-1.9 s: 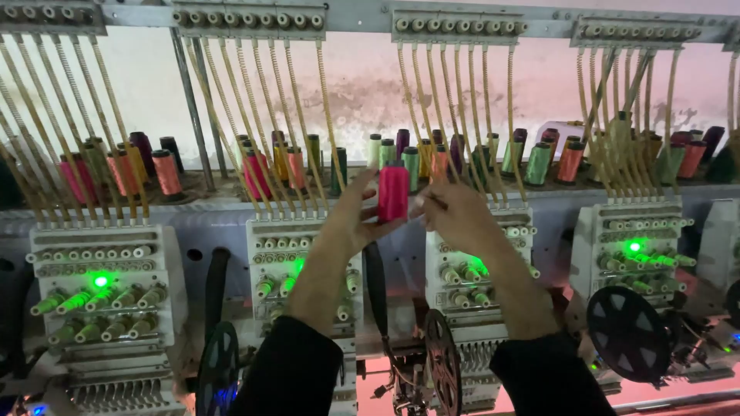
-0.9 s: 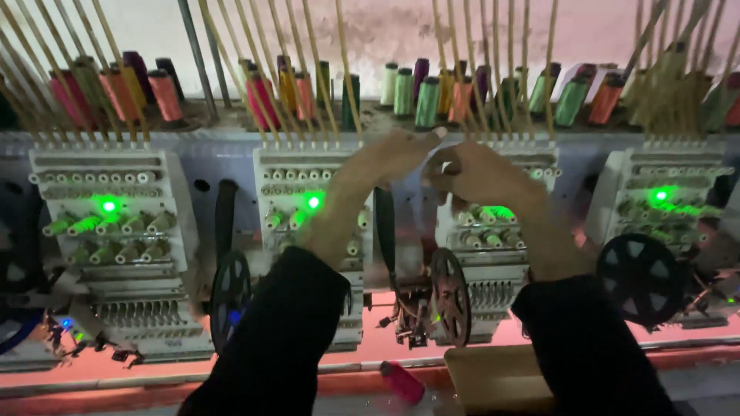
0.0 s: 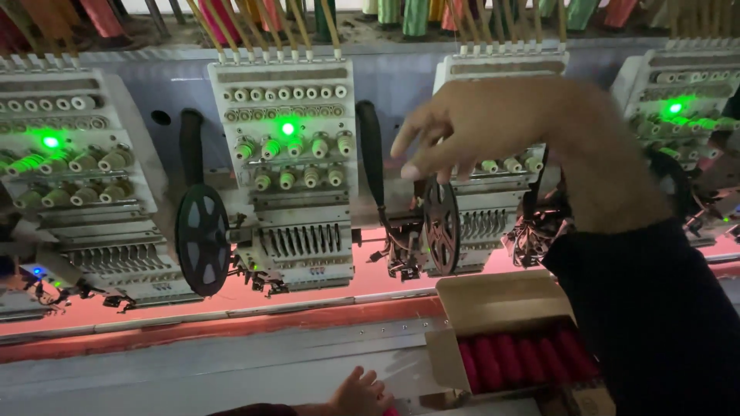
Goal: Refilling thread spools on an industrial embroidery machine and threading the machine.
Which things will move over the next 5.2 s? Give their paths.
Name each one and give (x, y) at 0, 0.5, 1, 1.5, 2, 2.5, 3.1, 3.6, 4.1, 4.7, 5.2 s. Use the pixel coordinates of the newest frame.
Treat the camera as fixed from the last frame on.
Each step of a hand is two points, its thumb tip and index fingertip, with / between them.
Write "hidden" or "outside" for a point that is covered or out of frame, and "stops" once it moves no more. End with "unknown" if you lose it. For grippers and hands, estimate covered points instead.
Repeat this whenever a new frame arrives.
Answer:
bright pink thread spool: (390, 411) (401, 294) (373, 20) outside outside outside (364, 37) outside outside outside outside
light green thread spool: (416, 16) (416, 16) (416, 16) (416, 16) (416, 16) (416, 16) (416, 16) (416, 16) (416, 16) (416, 16) outside
left hand: (382, 402)/(380, 398) (394, 263)/(390, 271) (315, 13)/(371, 47) (342, 86)/(361, 108) (396, 105)/(408, 101) (400, 133)/(413, 103) (374, 5)/(368, 52) outside/(372, 1) outside outside outside
right hand: (407, 175)/(397, 164) (409, 190)/(375, 136) outside outside outside outside (386, 55)/(398, 34) (409, 94)/(431, 119) (424, 122)/(445, 136) (400, 37)/(394, 18) (396, 27)/outside

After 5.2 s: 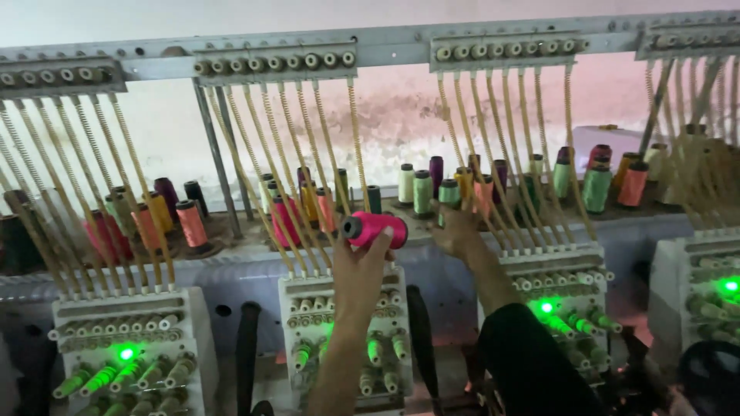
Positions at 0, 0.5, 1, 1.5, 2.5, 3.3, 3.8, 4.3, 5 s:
bright pink thread spool: (376, 230) (396, 239) (426, 171) (443, 209) stops
light green thread spool: (449, 201) (434, 154) (476, 166) (458, 252) (492, 293) (494, 161) (425, 183) (430, 205) (556, 290)
left hand: (387, 235)/(365, 220) (412, 245)/(390, 239) (439, 175)/(420, 178) (413, 232)/(415, 243) (415, 217)/(428, 225) (401, 215)/(403, 215) (410, 220)/(416, 218) (431, 223)/(443, 215) (409, 203)/(411, 203)
right hand: (425, 225)/(431, 196) (417, 182)/(413, 151) (478, 175)/(499, 132) (455, 238)/(454, 230) (497, 310)/(490, 270) (498, 182)/(540, 155) (428, 193)/(448, 169) (449, 210)/(448, 182) (538, 250)/(517, 247)

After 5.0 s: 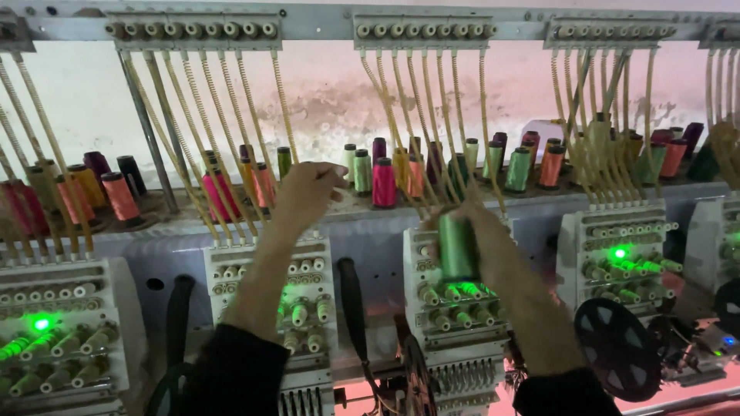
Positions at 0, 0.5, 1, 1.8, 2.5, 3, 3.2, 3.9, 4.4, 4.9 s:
light green thread spool: (458, 246) (467, 232) (434, 230) (422, 192) (430, 230) (435, 189) (436, 190) (451, 213) (463, 262) (467, 303)
left hand: (341, 173)/(345, 174) (330, 202)/(325, 222) (340, 208)/(349, 218) (327, 200)/(324, 226) (319, 206)/(336, 218) (302, 202)/(312, 223) (299, 199)/(313, 217) (267, 180)/(288, 193) (254, 173)/(279, 187) (242, 167)/(271, 184)
right hand: (444, 211)/(431, 211) (453, 184)/(444, 180) (430, 185)/(420, 195) (423, 159)/(458, 158) (388, 198)/(401, 189) (440, 155)/(473, 160) (454, 151)/(471, 169) (446, 160)/(459, 177) (422, 229)/(414, 224) (406, 303)/(405, 296)

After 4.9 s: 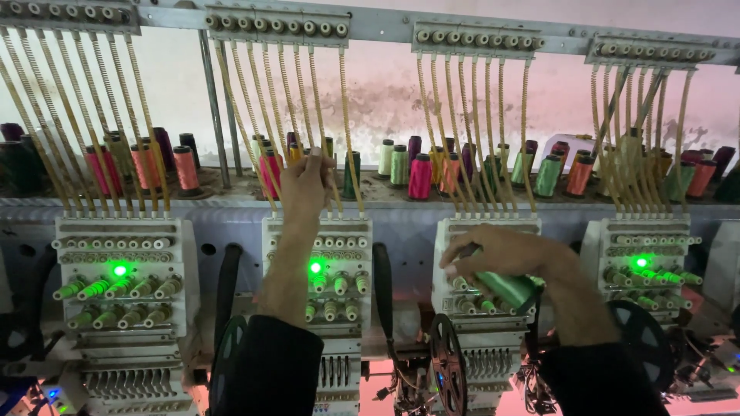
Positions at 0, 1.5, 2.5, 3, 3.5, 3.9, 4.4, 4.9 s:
light green thread spool: (505, 284) (572, 217) (586, 235) (626, 286) (619, 234) (614, 214) (577, 266) (508, 219)
left hand: (316, 150)/(338, 167) (309, 144)/(313, 189) (387, 191)/(388, 232) (403, 206)/(400, 231) (391, 196)/(399, 252) (364, 191)/(341, 212) (426, 206)/(423, 227) (470, 192)/(474, 215)
right hand: (450, 279)/(447, 275) (545, 174)/(543, 177) (542, 173)/(543, 193) (604, 236)/(596, 266) (580, 171)/(604, 204) (586, 148)/(580, 171) (530, 214)/(532, 235) (509, 185)/(494, 189)

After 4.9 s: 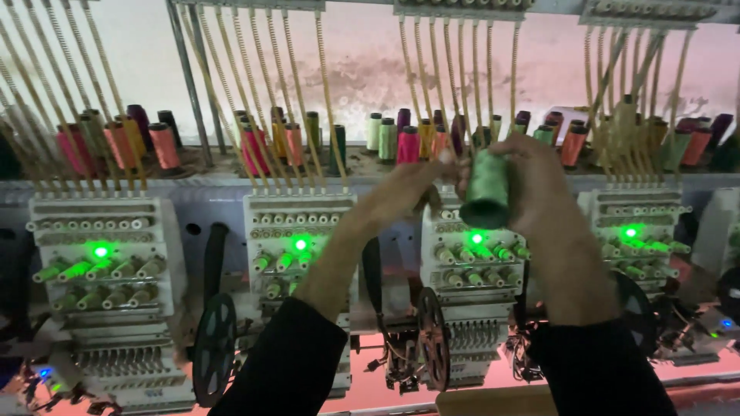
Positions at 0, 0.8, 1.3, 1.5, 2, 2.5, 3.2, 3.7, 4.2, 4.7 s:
light green thread spool: (487, 188) (496, 152) (491, 154) (473, 164) (439, 156) (441, 149) (439, 185) (456, 208) (474, 217) (456, 232)
left hand: (447, 162)/(454, 186) (394, 186)/(389, 170) (428, 187)/(434, 196) (412, 169)/(421, 179) (417, 180)/(423, 186) (418, 181)/(427, 180) (417, 173)/(422, 174) (388, 136)/(369, 126) (411, 164)/(438, 185) (343, 142)/(358, 159)
right hand: (488, 153)/(473, 158) (515, 122)/(505, 136) (497, 125)/(478, 131) (469, 139)/(479, 139) (440, 174)/(434, 156) (464, 148)/(460, 136) (437, 173)/(445, 161) (458, 166)/(443, 171) (469, 180)/(454, 185) (436, 193)/(432, 195)

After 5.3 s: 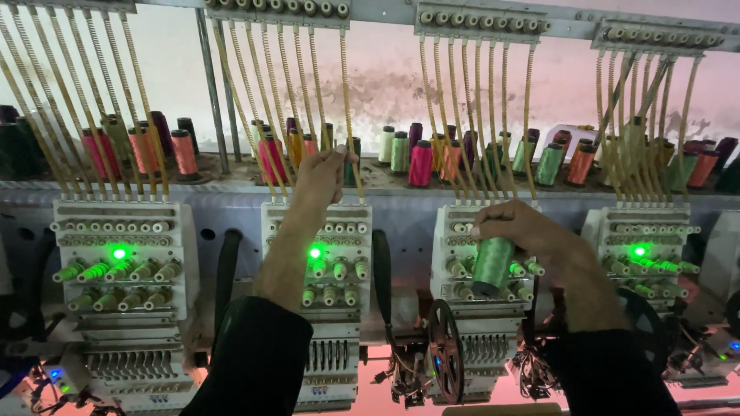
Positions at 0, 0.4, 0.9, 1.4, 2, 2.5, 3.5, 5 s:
light green thread spool: (494, 263) (492, 256) (492, 247) (453, 288) (392, 309) (394, 310) (397, 312) (407, 86)
left hand: (338, 150)/(358, 165) (335, 149)/(355, 162) (333, 141)/(351, 156) (370, 236)/(368, 253) (420, 110)/(421, 119) (412, 106)/(412, 112) (393, 191)/(407, 195) (380, 116)/(381, 117)
right hand: (472, 232)/(474, 237) (477, 225)/(484, 227) (494, 221)/(502, 232) (432, 251)/(438, 259) (390, 272)/(389, 283) (391, 275)/(390, 286) (380, 270)/(384, 284) (411, 90)/(434, 72)

